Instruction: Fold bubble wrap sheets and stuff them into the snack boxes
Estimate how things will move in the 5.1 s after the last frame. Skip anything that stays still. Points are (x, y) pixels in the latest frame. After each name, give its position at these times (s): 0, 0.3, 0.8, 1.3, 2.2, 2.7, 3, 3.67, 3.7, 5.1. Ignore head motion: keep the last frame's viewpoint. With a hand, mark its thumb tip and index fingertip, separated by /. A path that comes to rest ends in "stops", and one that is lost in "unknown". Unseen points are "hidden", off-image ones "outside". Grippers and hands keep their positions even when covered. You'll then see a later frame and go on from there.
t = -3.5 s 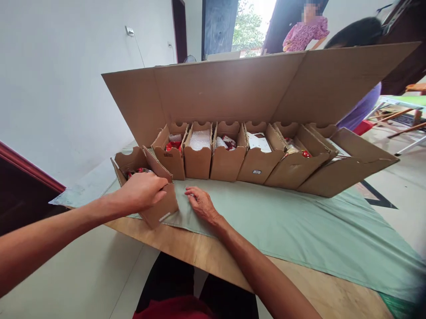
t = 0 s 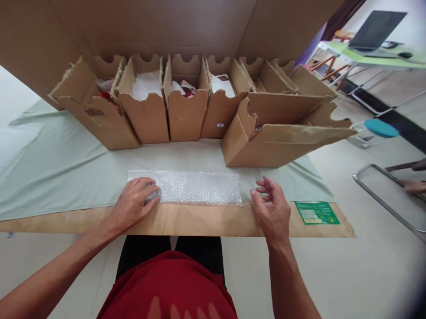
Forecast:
clear bubble wrap sheet: (185, 187) (191, 188) (183, 226) (111, 187) (140, 191) (156, 188) (153, 190) (152, 169) (152, 169) (157, 209)
left hand: (155, 194)/(159, 190) (157, 197)/(157, 188) (144, 187)/(146, 188) (125, 165)/(115, 147) (162, 185)/(162, 167) (141, 222)/(146, 195) (133, 212)/(140, 196) (130, 176)/(129, 172) (129, 176)/(128, 170) (173, 192)/(179, 185)
right hand: (247, 188)/(255, 175) (224, 192)/(220, 193) (245, 181)/(241, 192) (207, 156)/(207, 145) (180, 182)/(183, 164) (216, 218)/(210, 203) (221, 199)/(215, 200) (216, 171)/(219, 161) (217, 171)/(219, 161) (182, 247)/(176, 241)

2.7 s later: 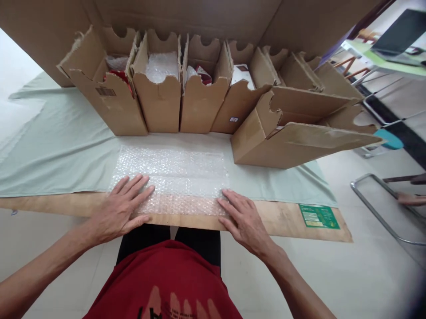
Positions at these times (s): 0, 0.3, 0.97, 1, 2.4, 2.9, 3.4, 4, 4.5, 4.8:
clear bubble wrap sheet: (173, 181) (175, 177) (180, 167) (180, 168) (181, 197) (172, 165) (171, 164) (170, 164) (178, 168) (177, 169)
left hand: (146, 212)/(153, 186) (140, 202)/(146, 186) (137, 165)/(136, 161) (137, 165)/(135, 159) (181, 186)/(187, 179) (167, 194)/(161, 167) (166, 190)/(168, 184) (165, 197)/(169, 188) (165, 176)/(165, 170) (168, 185)/(169, 170)
right hand: (222, 215)/(216, 200) (230, 197)/(223, 197) (225, 168)/(228, 158) (225, 168)/(228, 158) (188, 241)/(181, 234) (189, 157)/(181, 163) (180, 166)/(186, 152) (184, 190)/(174, 185) (186, 184)/(182, 173) (182, 185)/(175, 178)

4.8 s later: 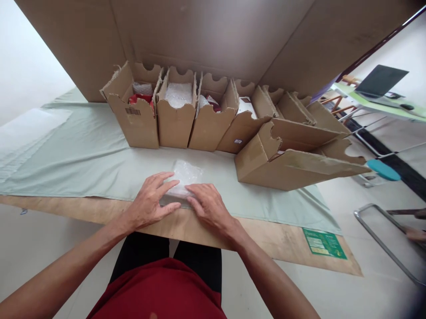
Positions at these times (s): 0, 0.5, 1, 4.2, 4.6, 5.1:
cardboard snack box with white label: (296, 156) (296, 156) (296, 156) (256, 193) (229, 175) (129, 183)
clear bubble wrap sheet: (184, 181) (184, 185) (199, 199) (262, 176) stops
left hand: (175, 196)/(177, 181) (178, 177)/(176, 167) (196, 195)/(190, 169) (223, 206)/(221, 173) (197, 187)/(187, 164) (51, 188)/(76, 176)
right hand: (189, 197)/(182, 190) (190, 185)/(190, 175) (205, 211)/(206, 187) (268, 209)/(274, 196) (245, 199)/(251, 186) (168, 210)/(176, 175)

